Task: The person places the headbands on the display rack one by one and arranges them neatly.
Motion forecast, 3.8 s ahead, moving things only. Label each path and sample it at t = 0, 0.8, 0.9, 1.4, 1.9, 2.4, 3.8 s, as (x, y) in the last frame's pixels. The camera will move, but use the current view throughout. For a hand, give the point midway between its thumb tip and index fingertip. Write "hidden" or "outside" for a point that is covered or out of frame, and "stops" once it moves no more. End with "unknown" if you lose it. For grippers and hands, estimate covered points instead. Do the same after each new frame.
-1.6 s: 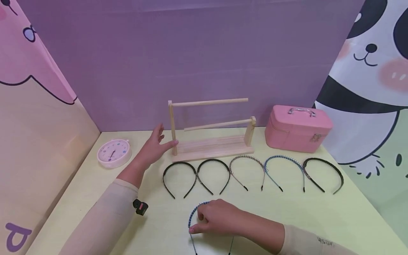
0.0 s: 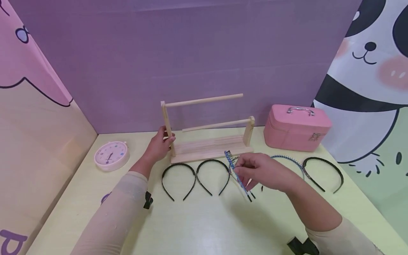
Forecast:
blue beaded wire headband: (238, 174) (259, 110) (259, 105) (233, 102) (197, 114) (177, 120) (172, 118)
right hand: (242, 172) (270, 119) (269, 116) (244, 117) (211, 126) (192, 134) (231, 132)

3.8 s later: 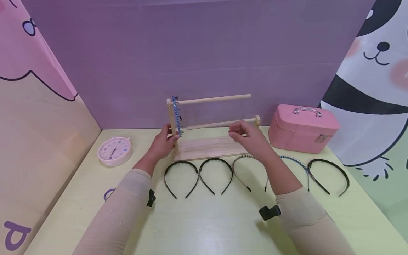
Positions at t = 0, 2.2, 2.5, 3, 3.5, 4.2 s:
black headband with purple beads: (329, 174) (325, 169) (312, 161) (287, 134) (269, 112) (237, 98)
right hand: (236, 131) (319, 163) (313, 155) (300, 138) (281, 123) (249, 113)

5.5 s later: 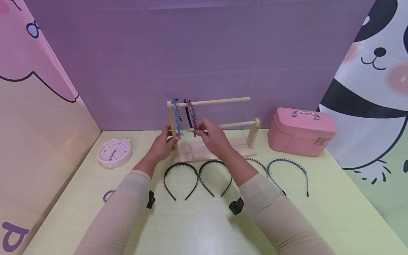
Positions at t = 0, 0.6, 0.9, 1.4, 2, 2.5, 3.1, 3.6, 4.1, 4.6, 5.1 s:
light blue wire headband: (288, 174) (288, 174) (288, 174) (288, 174) (284, 176) (285, 169) (272, 148) (268, 121) (261, 98) (230, 99) (206, 111)
right hand: (204, 130) (218, 132) (244, 134) (276, 158) (277, 172) (281, 166) (283, 146) (282, 128) (272, 114) (245, 115) (221, 124)

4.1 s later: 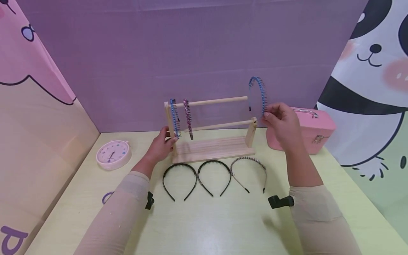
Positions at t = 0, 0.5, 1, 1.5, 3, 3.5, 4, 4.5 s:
light blue wire headband: (258, 97) (227, 99) (204, 111) (201, 116) stops
pale pink wire headband: (249, 172) (249, 172) (249, 172) (249, 172) (248, 173) (248, 173) (251, 170) (260, 162)
right hand: (270, 113) (242, 114) (219, 124) (214, 128) (240, 168) (242, 174) (245, 169) (255, 155)

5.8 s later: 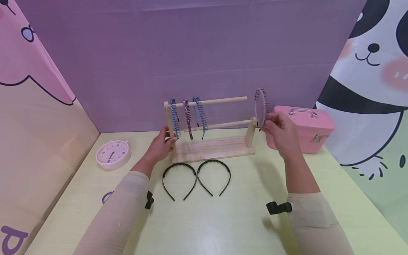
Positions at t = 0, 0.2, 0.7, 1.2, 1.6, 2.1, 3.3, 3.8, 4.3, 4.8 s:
pale pink wire headband: (261, 108) (260, 104) (247, 99) (221, 106) (213, 113) (209, 115) stops
black headband with pale rhinestones: (214, 175) (214, 175) (214, 175) (214, 175) (214, 175) (214, 175) (213, 176) (218, 174) (222, 172) (237, 164)
right hand: (270, 120) (269, 118) (258, 113) (233, 120) (226, 126) (223, 130) (209, 177) (212, 176) (219, 171) (237, 159)

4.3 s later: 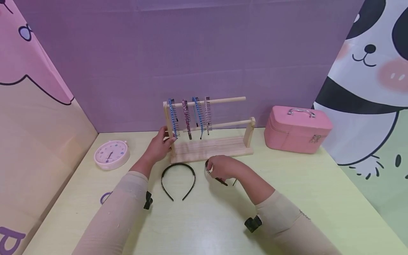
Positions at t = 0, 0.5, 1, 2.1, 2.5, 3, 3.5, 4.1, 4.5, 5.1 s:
black headband with pale rhinestones: (221, 171) (236, 163) (251, 157) (259, 119) (260, 103) (247, 92) (227, 98) (220, 105) (220, 112) (220, 115)
right hand: (218, 171) (236, 159) (256, 152) (269, 128) (269, 116) (258, 110) (238, 114) (232, 122) (232, 128) (232, 137)

